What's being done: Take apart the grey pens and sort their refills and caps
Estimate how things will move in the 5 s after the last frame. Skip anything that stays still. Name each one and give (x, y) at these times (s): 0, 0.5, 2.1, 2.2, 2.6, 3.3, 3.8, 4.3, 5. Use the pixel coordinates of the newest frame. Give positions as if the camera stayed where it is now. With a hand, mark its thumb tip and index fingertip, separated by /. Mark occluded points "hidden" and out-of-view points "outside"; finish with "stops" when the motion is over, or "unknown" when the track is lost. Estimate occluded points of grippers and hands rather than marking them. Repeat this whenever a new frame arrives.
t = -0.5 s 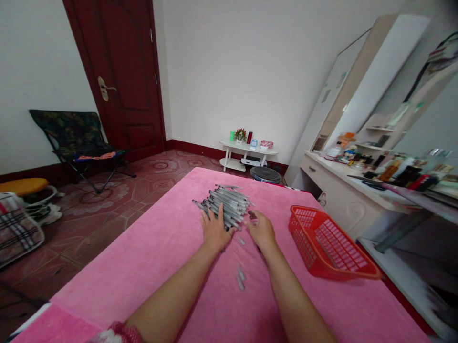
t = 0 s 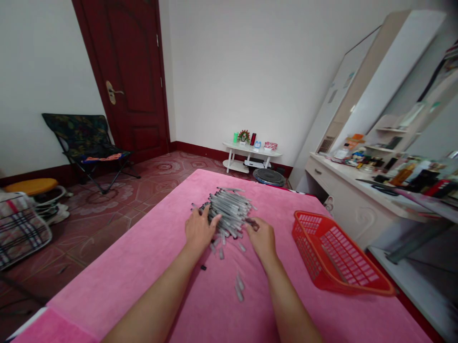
grey pen: hidden (235, 213) (233, 224) (232, 225) (222, 214) (240, 217) (235, 212) (233, 219) (235, 221)
left hand: (219, 216)/(210, 206) (230, 208)/(232, 205) (231, 208)/(228, 213) (227, 206)/(225, 211) (230, 209)/(229, 212) (242, 222)/(244, 223) (229, 211)/(232, 206) (230, 212)/(234, 212) (234, 212)/(233, 213)

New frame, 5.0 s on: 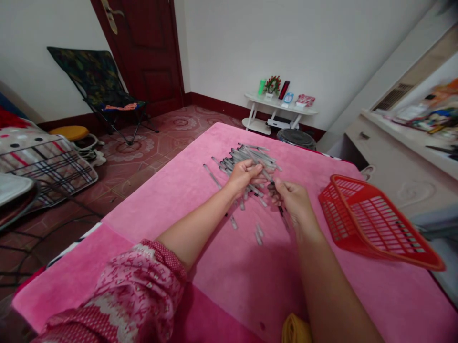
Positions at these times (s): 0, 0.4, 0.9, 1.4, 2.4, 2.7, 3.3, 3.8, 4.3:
grey pen: (266, 175) (266, 175) (266, 175) (265, 177) (260, 175) (235, 151) (283, 179) hidden hidden
grey pen: (213, 176) (213, 176) (213, 176) (213, 176) (213, 176) (213, 176) (213, 176) (218, 182) (234, 179)
left hand: (267, 165)/(263, 167) (266, 167)/(262, 168) (266, 168)/(262, 169) (266, 168)/(262, 170) (262, 163)/(258, 168) (243, 150)/(242, 154) (293, 198)/(289, 200) (214, 173)/(222, 174) (233, 184)/(233, 183)
right hand: (274, 179)/(270, 189) (274, 180)/(272, 188) (274, 179)/(271, 188) (271, 183)/(271, 187) (266, 183)/(263, 186) (278, 196)/(279, 203) (290, 177)/(284, 179) (375, 185)/(382, 181) (289, 180)/(286, 176)

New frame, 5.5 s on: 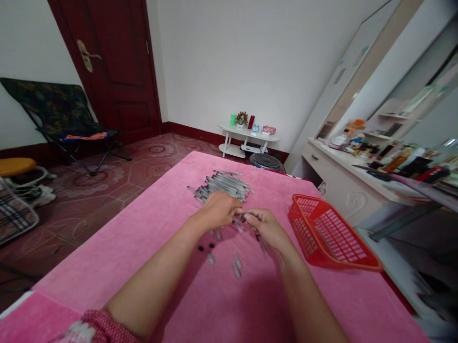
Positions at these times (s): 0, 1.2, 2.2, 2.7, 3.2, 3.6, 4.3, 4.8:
grey pen: (238, 213) (229, 200) (230, 201) (228, 204) (228, 207) (218, 195) (270, 195) hidden
left hand: (238, 211)/(235, 217) (227, 188)/(223, 187) (226, 189)/(223, 188) (228, 191)/(225, 191) (225, 188)/(221, 190) (220, 185)/(216, 185) (241, 197)/(239, 198) (214, 209)/(218, 207)
right hand: (244, 215)/(241, 224) (238, 209)/(236, 218) (239, 208)/(235, 220) (235, 215)/(234, 223) (227, 225)/(231, 224) (256, 235)/(256, 237) (271, 207)/(270, 203) (307, 200)/(308, 197)

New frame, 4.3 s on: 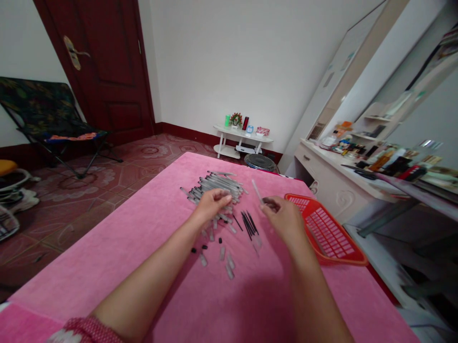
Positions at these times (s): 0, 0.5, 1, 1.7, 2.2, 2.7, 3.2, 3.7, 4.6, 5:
grey pen: hidden hidden (228, 211) (196, 184) (221, 198) (224, 201) (225, 202) (225, 204) (208, 192) (209, 192)
left hand: (233, 198)/(231, 198) (207, 210)/(211, 208) (222, 206)/(224, 207) (200, 179)/(202, 190) (216, 188)/(215, 185) (222, 190)/(219, 190) (221, 190)/(217, 189) (220, 190)/(217, 190) (208, 184)/(207, 186) (206, 184)/(206, 185)
right hand: (263, 206)/(262, 203) (297, 199)/(298, 196) (235, 219)/(234, 219) (247, 210)/(243, 212) (230, 208)/(225, 218) (234, 209)/(230, 219) (230, 211)/(231, 213) (231, 211)/(231, 217) (242, 211)/(242, 214) (241, 218)/(241, 223)

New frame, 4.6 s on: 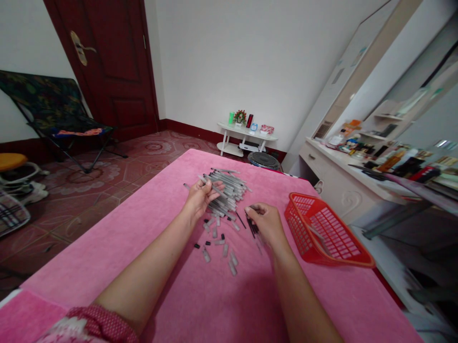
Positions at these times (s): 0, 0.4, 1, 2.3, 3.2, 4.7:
grey pen: (213, 189) (213, 189) (223, 199) hidden hidden hidden
bunch of black pen refills: (253, 228) (253, 228) (253, 228) (253, 228) (266, 214) (270, 223)
right hand: (247, 209)/(246, 212) (245, 216)/(245, 221) (236, 214)/(236, 224) (298, 205)/(301, 199) (261, 216)/(263, 211) (205, 243)/(203, 222)

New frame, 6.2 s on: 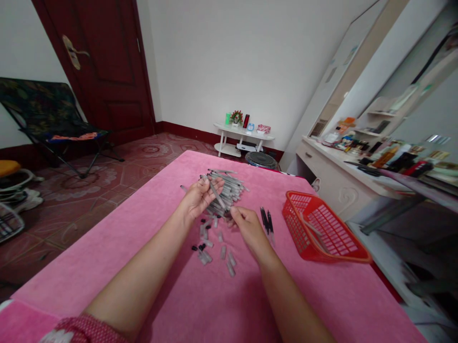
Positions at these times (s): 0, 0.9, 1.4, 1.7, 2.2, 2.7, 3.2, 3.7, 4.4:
grey pen: (218, 198) (223, 198) (221, 199) (221, 199) (208, 192) (207, 193) (203, 190) (220, 205) hidden
black pen refill: hidden hidden hidden hidden hidden (223, 222) (258, 217) (255, 214) (255, 214)
left hand: (212, 180)/(213, 180) (216, 181)/(215, 183) (215, 181)/(215, 183) (215, 181)/(215, 182) (204, 178)/(204, 179) (203, 175)/(202, 178) (198, 174)/(197, 176) (219, 180)/(218, 183) (188, 199)/(194, 193)
right hand: (230, 208)/(226, 219) (235, 205)/(231, 217) (230, 209)/(233, 212) (229, 210)/(232, 212) (233, 213)/(235, 217) (234, 234)/(237, 242) (268, 227)/(272, 233) (227, 225)/(227, 229) (292, 199)/(292, 197)

